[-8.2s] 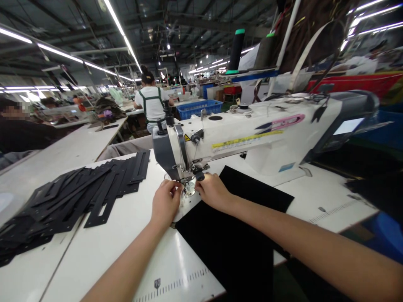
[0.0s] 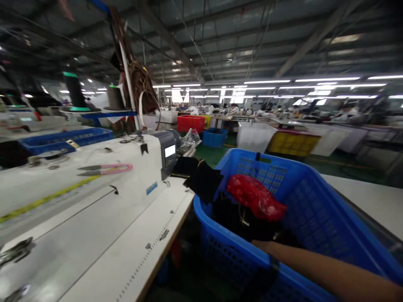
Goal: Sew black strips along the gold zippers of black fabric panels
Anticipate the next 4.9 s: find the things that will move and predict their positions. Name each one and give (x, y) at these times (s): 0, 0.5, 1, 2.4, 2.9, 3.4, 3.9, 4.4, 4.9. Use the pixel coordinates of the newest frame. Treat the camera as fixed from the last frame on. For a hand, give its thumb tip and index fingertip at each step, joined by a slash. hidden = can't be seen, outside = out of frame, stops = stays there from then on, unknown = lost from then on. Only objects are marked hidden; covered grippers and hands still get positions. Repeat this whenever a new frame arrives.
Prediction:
black fabric panel with gold zipper: hidden (260, 211) outside hidden hidden hidden outside outside outside

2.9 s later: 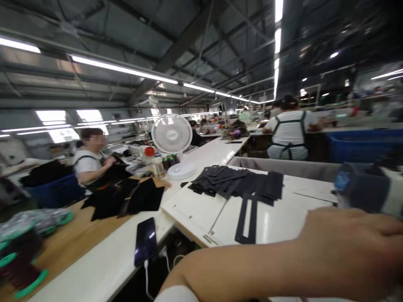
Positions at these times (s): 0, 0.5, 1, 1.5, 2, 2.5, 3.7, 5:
black slotted strip: (247, 218) (247, 218) (247, 218) (247, 218) (247, 218) (281, 279) outside (327, 278)

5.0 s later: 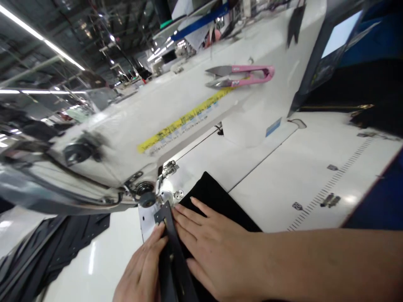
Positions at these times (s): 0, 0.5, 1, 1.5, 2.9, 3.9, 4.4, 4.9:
black fabric panel with gold zipper: (211, 231) (218, 262) (213, 250) (203, 222) (207, 226) (206, 232) (202, 226) (205, 228)
black slotted strip: (174, 264) (191, 279) (188, 273) (186, 245) (188, 250) (180, 251) (177, 249) (179, 247)
left hand: (157, 267)/(168, 241) (158, 273)/(171, 246) (161, 265)/(172, 241) (163, 238)/(169, 219) (164, 232)/(170, 220) (145, 195)/(143, 191) unknown

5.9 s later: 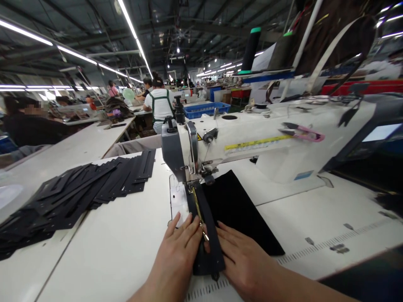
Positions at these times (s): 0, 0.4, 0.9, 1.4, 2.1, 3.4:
black fabric panel with gold zipper: (232, 220) (233, 214) (226, 197) (224, 191) (219, 192) (220, 190)
black slotted strip: (203, 225) (202, 219) (199, 204) (196, 196) (197, 201) (198, 199)
left hand: (197, 242)/(208, 228) (196, 234)/(207, 224) (192, 213)/(204, 205) (181, 215)/(199, 201) (192, 216)/(201, 207) (187, 222)/(200, 211)
right hand: (216, 257)/(198, 249) (214, 247)/(200, 244) (205, 221)/(192, 216) (206, 208)/(199, 207) (202, 194)/(200, 197) (201, 184)/(202, 187)

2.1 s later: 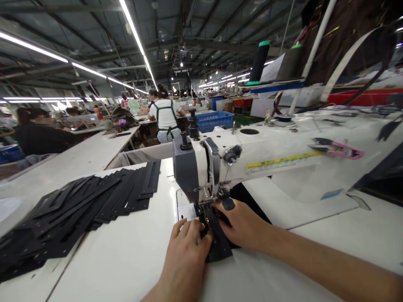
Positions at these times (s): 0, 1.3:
left hand: (206, 243)/(215, 232) (201, 251)/(215, 236)
right hand: (216, 215)/(213, 218) (213, 202)/(214, 204)

